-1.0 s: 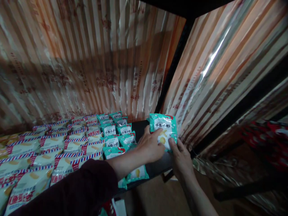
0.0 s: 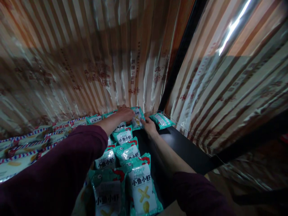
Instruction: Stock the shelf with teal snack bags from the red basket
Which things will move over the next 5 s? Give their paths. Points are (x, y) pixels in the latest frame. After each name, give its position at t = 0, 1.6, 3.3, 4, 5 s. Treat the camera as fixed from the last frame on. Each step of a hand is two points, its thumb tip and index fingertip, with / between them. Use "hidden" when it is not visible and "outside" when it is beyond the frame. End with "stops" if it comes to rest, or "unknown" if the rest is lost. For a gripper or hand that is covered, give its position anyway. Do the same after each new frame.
teal snack bag: (137, 117) (127, 117) (125, 118) stops
right hand: (141, 119)/(141, 119) (133, 121)/(133, 114) (141, 122)/(133, 123) (144, 131)/(132, 131) (146, 130)/(134, 130)

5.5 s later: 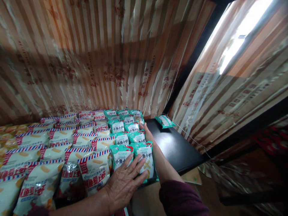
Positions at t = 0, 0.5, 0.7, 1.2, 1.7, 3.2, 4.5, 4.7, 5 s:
left hand: (140, 186)/(148, 174) (141, 188)/(147, 172) (141, 189)/(148, 173) (143, 186)/(148, 171) (142, 186)/(148, 171) (132, 189)/(136, 169) (68, 206)/(70, 183) (71, 202)/(74, 181) (64, 210)/(68, 188)

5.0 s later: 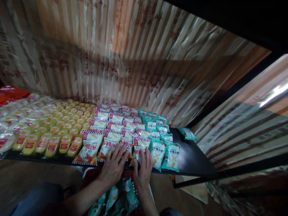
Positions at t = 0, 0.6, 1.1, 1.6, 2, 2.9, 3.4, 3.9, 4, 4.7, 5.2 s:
left hand: (124, 163)/(128, 152) (137, 175)/(140, 169) (137, 177)/(141, 167) (137, 176)/(143, 166) (131, 174)/(142, 165) (135, 174)/(142, 164) (137, 176)/(143, 165) (133, 172)/(142, 164) (132, 173)/(141, 163) (113, 160)/(114, 146) (94, 161)/(97, 146)
right hand: (137, 160)/(141, 150) (144, 151)/(141, 142) (135, 136)/(132, 131) (127, 133)/(126, 128) (127, 133)/(124, 129) (126, 130)/(123, 131) (137, 140)/(134, 134) (144, 157)/(142, 149) (143, 157)/(142, 148) (136, 155)/(143, 146) (135, 156)/(142, 146)

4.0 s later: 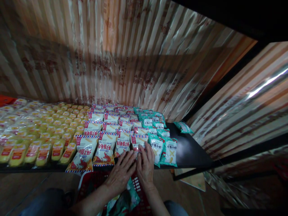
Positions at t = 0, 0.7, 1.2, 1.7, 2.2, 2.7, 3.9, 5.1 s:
left hand: (131, 172)/(139, 162) (110, 162)/(110, 147) (91, 164)/(92, 149) (92, 157)/(90, 144) (96, 156)/(94, 144) (96, 157)/(95, 146) (90, 158)/(89, 146) (92, 155)/(87, 142)
right hand: (141, 155)/(139, 146) (134, 155)/(140, 144) (133, 155)/(139, 144) (133, 155)/(139, 144) (133, 155)/(140, 145) (132, 158)/(139, 147) (114, 142)/(112, 132) (112, 134)/(109, 135)

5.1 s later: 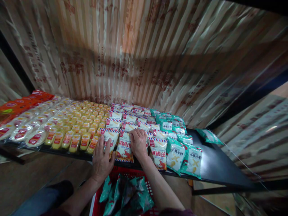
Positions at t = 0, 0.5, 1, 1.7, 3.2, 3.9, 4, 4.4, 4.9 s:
left hand: (113, 151)/(110, 138) (111, 147)/(107, 135) (115, 144)/(114, 133) (121, 153)/(122, 142) (144, 163)/(147, 151) (141, 158)/(144, 151) (141, 159)/(144, 151) (141, 161)/(146, 152) (141, 165)/(146, 156)
right hand: (132, 133)/(129, 134) (131, 134)/(128, 134) (131, 133)/(128, 133) (130, 135)/(128, 132) (155, 164)/(163, 154) (156, 161)/(162, 151) (156, 161)/(162, 151) (153, 162)/(161, 153) (154, 167)/(158, 156)

